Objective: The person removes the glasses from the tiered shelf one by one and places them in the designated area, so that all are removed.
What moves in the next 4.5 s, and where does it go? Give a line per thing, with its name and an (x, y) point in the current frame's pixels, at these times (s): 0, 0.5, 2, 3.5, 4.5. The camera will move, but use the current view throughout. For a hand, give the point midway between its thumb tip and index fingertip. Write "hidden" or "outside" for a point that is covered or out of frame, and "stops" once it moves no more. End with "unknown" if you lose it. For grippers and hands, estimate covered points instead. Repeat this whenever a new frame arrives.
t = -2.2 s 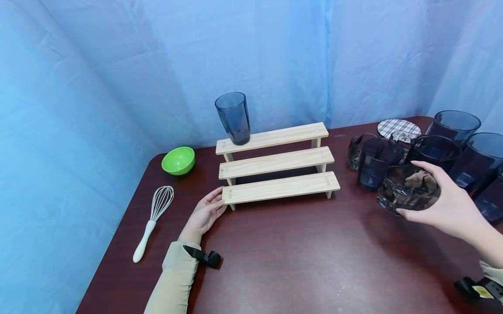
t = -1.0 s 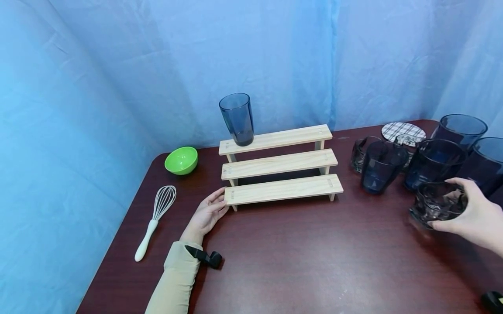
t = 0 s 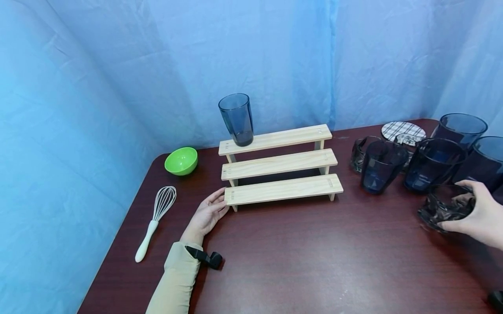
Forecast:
right hand: (452, 202) (453, 202) (415, 180) (319, 160) (295, 139)

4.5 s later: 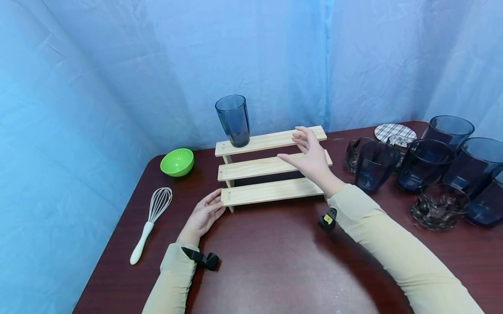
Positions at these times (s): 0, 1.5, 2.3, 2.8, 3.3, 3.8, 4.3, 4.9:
tall blue drinking glass: (234, 121) (234, 121) (233, 121) (233, 121) (236, 123) (241, 128) (249, 135) (271, 140)
right hand: (291, 140) (251, 116) (241, 113) (241, 113) (243, 117) (249, 122) (258, 131) (281, 137)

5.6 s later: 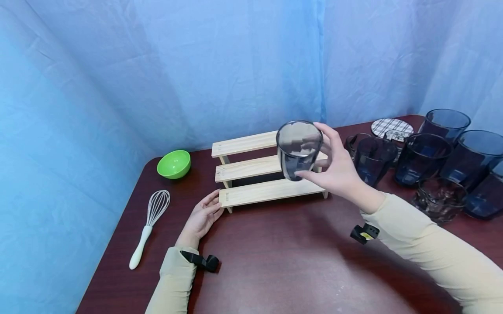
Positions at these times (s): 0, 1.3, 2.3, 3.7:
tall blue drinking glass: (299, 151) (373, 183) (382, 195) (396, 195)
right hand: (310, 150) (384, 183) (389, 189) (400, 190)

